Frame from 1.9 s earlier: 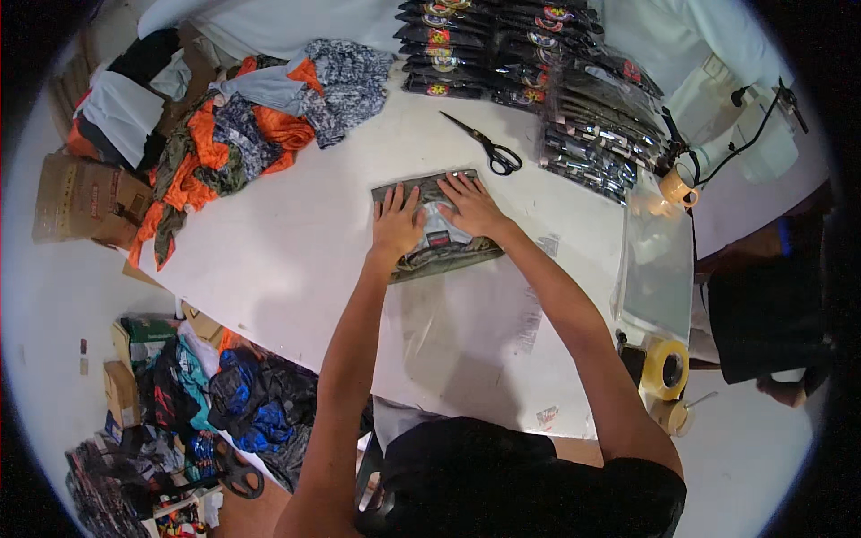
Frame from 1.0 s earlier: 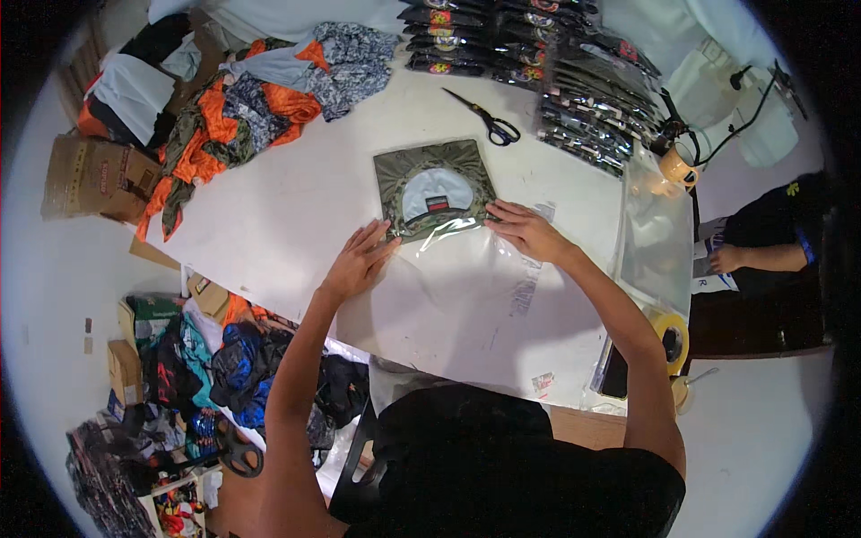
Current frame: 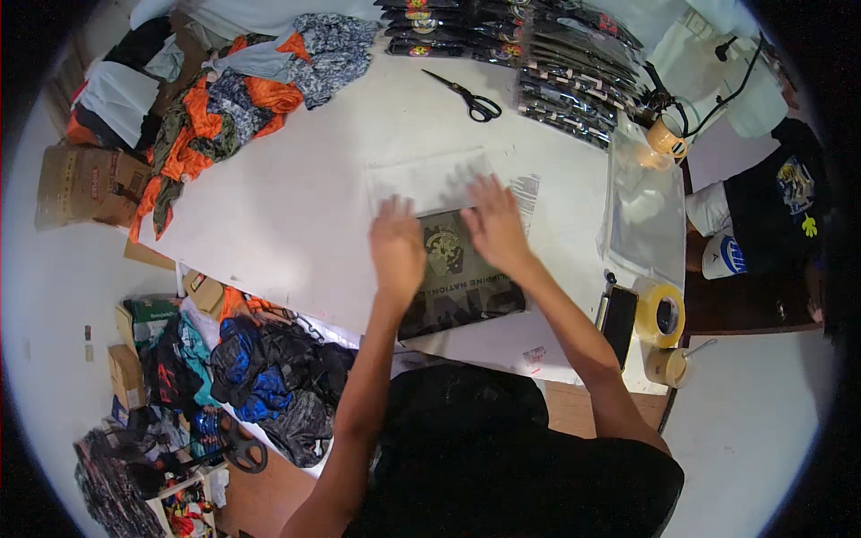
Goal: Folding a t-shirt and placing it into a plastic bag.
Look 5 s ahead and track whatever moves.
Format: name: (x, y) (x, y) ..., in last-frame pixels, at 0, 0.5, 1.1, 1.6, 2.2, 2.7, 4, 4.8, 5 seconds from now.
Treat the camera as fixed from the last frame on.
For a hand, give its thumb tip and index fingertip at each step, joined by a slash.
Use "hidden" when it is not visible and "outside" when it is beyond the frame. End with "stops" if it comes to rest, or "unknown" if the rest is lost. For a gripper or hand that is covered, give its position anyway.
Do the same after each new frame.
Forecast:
olive green t-shirt in clear plastic bag: (455, 269) (456, 274) (455, 276) (458, 274) (462, 276) (460, 272) (461, 262) (453, 257) (444, 252)
thin clear adhesive backing strip: hidden hidden hidden hidden hidden hidden hidden (549, 70) (572, 92)
left hand: (405, 222)/(396, 202) (439, 239)/(426, 213) (425, 235)/(407, 212) (385, 193)/(383, 175) (383, 192)/(382, 180) (382, 192)/(381, 181) (375, 187)/(376, 176) (367, 186)/(370, 174) (359, 186)/(362, 172)
right hand: (469, 209)/(476, 182) (452, 238)/(459, 207) (449, 230)/(463, 200) (401, 171)/(401, 161) (385, 172)/(384, 164) (382, 173)/(382, 168) (376, 161)/(376, 161) (593, 34)/(592, 35) (592, 76)/(589, 76)

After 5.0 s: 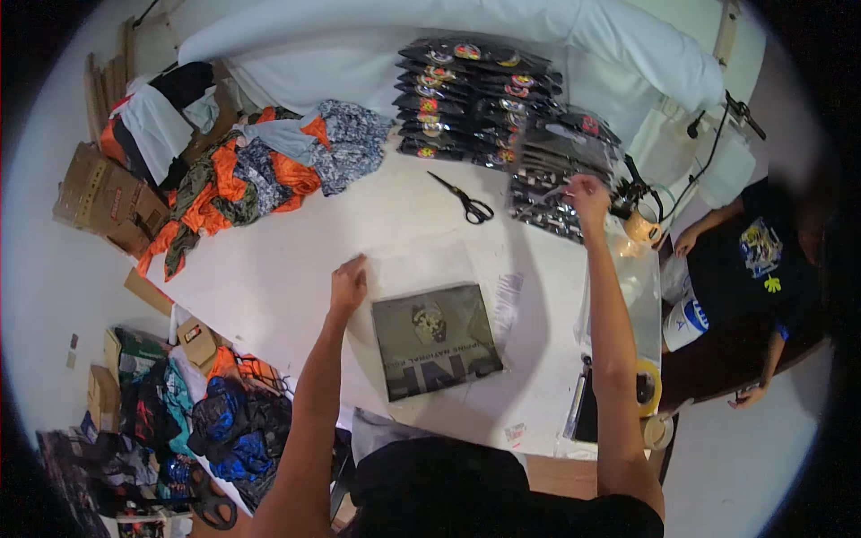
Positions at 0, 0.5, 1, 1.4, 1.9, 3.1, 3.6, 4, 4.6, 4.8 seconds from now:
thin clear adhesive backing strip: (554, 194) (529, 292) hidden hidden hidden hidden (528, 259) stops
left hand: (362, 273)/(367, 261) (427, 262)/(430, 247) (515, 278)/(521, 260) (372, 294)/(369, 296) (375, 296)/(374, 298) (369, 300)/(376, 293) (377, 345)/(384, 331) (383, 374)/(389, 345) (390, 375)/(394, 375) (391, 379)/(399, 385)
right hand: (572, 178)/(570, 178) (531, 295)/(548, 279) (561, 291)/(562, 284) (482, 274)/(480, 272) (489, 283)/(487, 278) (491, 288)/(488, 282) (501, 312)/(497, 306) (503, 311)/(498, 302) (503, 314)/(500, 316) (507, 320)/(504, 322)

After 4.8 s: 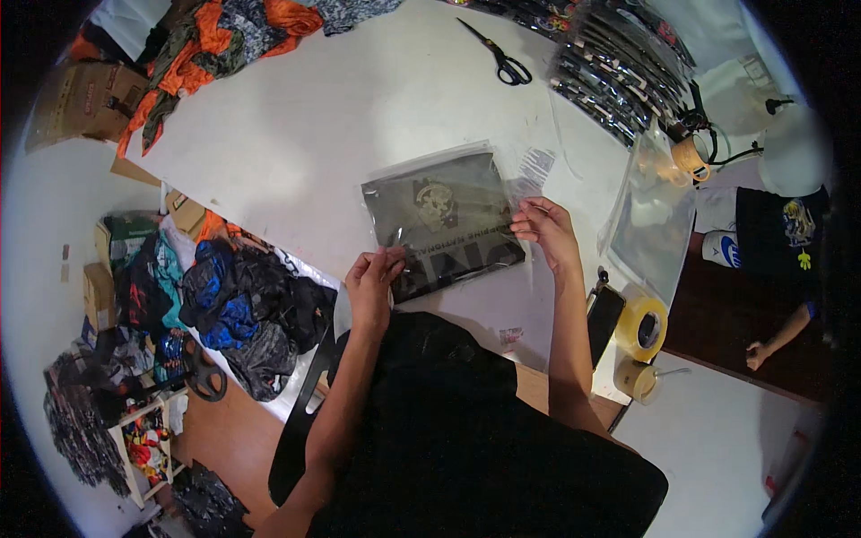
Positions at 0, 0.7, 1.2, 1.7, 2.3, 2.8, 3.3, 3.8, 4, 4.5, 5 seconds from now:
olive green t-shirt in clear plastic bag: (443, 223) (449, 230) (447, 235) (447, 241) (448, 239) (445, 230) (443, 226) (441, 232) (441, 223) stops
left hand: (378, 250)/(386, 258) (378, 252)/(394, 255) (384, 264)/(390, 269) (393, 272)/(384, 286) (384, 273)/(376, 282) (438, 219)/(430, 186) (434, 214)/(432, 182) (431, 211)/(425, 179) (440, 202)/(435, 174) (439, 202)/(431, 173) (427, 198)/(423, 170)
right hand: (523, 201)/(519, 202) (536, 226)/(531, 220) (530, 227)/(528, 231) (522, 236)/(522, 241) (526, 243)/(529, 248) (449, 204)/(457, 175) (447, 203)/(457, 173) (457, 200)/(468, 170) (449, 198)/(454, 168) (448, 200)/(454, 171) (443, 201)/(448, 173)

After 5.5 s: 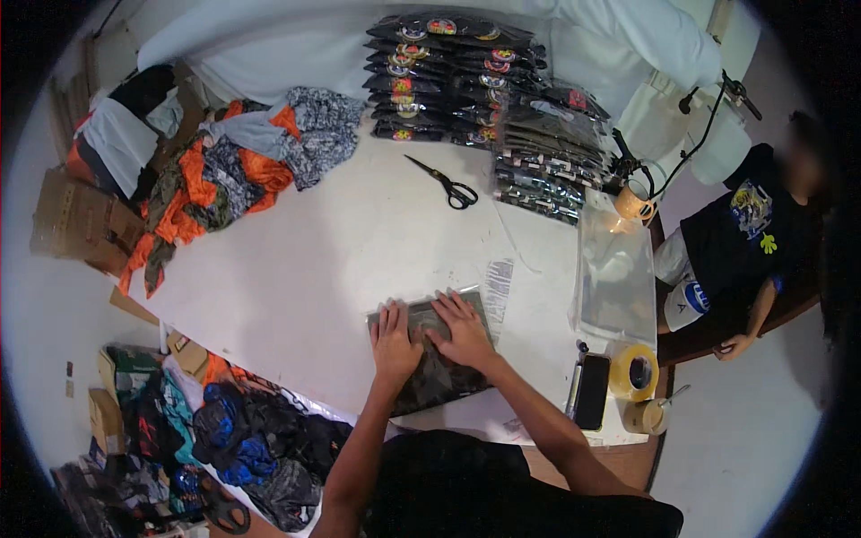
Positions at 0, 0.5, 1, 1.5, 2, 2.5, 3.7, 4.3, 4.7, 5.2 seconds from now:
olive green t-shirt in clear plastic bag: (432, 352) (431, 353) (433, 350) (436, 351) (422, 330) (431, 323) (442, 320) (492, 241) (565, 122) (449, 336)
right hand: (432, 325)/(437, 297) (430, 331)/(430, 304) (434, 323)/(435, 298) (429, 402)/(426, 354) (432, 366)/(436, 347) (484, 328)/(494, 301) (446, 303)/(452, 278) (539, 232)/(538, 234) (625, 141)/(623, 142) (492, 331)/(502, 331)

